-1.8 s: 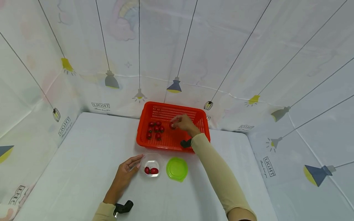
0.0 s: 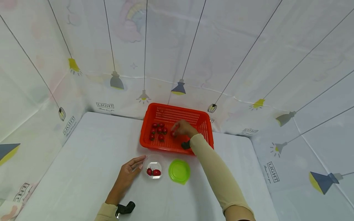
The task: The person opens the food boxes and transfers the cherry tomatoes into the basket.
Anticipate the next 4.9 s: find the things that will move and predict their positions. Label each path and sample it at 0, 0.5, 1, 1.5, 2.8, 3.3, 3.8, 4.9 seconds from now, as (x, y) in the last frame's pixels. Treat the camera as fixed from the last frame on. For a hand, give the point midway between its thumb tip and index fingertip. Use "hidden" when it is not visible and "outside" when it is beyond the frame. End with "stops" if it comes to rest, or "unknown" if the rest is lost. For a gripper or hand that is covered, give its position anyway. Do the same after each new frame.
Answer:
right hand: (177, 133) (178, 134) (177, 134) (177, 130) (166, 134) (164, 144) (164, 151) (159, 163)

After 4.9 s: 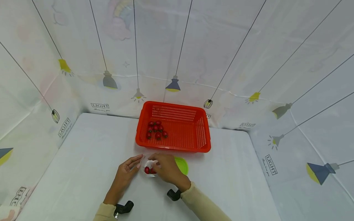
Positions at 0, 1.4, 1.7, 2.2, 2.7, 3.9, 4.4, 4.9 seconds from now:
small red cherry tomato: (147, 170) (145, 169) (146, 169) (145, 170) (145, 171) (148, 164) (148, 159) (149, 158)
right hand: (156, 162) (150, 168) (149, 167) (150, 168) (150, 170) (151, 164) (152, 159) (152, 158)

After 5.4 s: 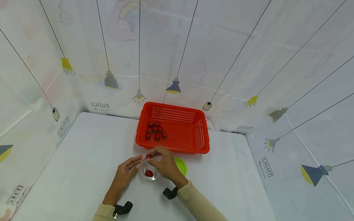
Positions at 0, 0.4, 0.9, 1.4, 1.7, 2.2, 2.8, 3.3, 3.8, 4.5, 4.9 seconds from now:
small red cherry tomato: (148, 157) (149, 153) (149, 146) (154, 164) stops
plump red cherry tomato: (149, 174) (149, 174) (149, 174) (149, 174) (149, 174) (149, 174) (149, 173) (150, 173) (145, 169) (148, 160) (151, 153)
right hand: (152, 156) (153, 153) (157, 144) (159, 141) (158, 147) (155, 162) (151, 169) (152, 170) (149, 169) (152, 161) (156, 154)

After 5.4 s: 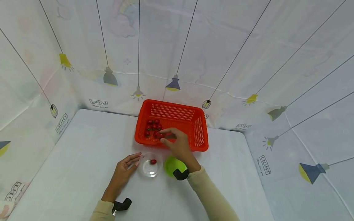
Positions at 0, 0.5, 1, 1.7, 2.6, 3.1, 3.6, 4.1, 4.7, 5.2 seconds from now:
plump red cherry tomato: (160, 136) (168, 127) (168, 120) (168, 117) (165, 123) (165, 127) stops
right hand: (165, 136) (172, 126) (172, 119) (172, 116) (170, 122) (171, 125) (169, 126) (169, 117) (162, 126) (157, 148)

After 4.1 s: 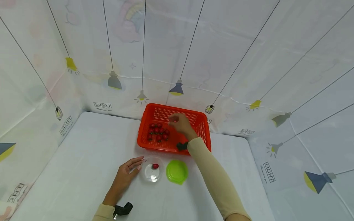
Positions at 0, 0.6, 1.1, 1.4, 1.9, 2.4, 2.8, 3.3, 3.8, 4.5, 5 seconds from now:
small red cherry tomato: (155, 166) (155, 166) (155, 166) (155, 166) (155, 166) (150, 169) (146, 172) (146, 172) (145, 170) (148, 168) (153, 163)
right hand: (172, 121) (164, 130) (159, 152) (156, 160) (154, 165) (153, 165) (150, 169) (149, 170) (149, 169) (151, 167) (156, 162)

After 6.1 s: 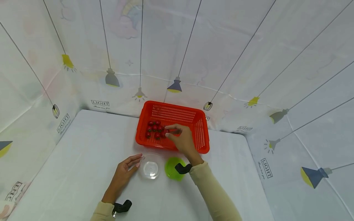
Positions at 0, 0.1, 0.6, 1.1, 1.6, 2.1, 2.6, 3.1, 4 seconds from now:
small red cherry tomato: (166, 131) (166, 129) (169, 125) (170, 122) (170, 125) (170, 129) (171, 130) stops
right hand: (170, 131) (171, 129) (173, 124) (173, 122) (174, 124) (176, 127) (175, 129) (175, 129) (177, 123)

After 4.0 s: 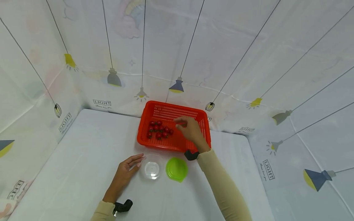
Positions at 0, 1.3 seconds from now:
right hand: (179, 124) (177, 164)

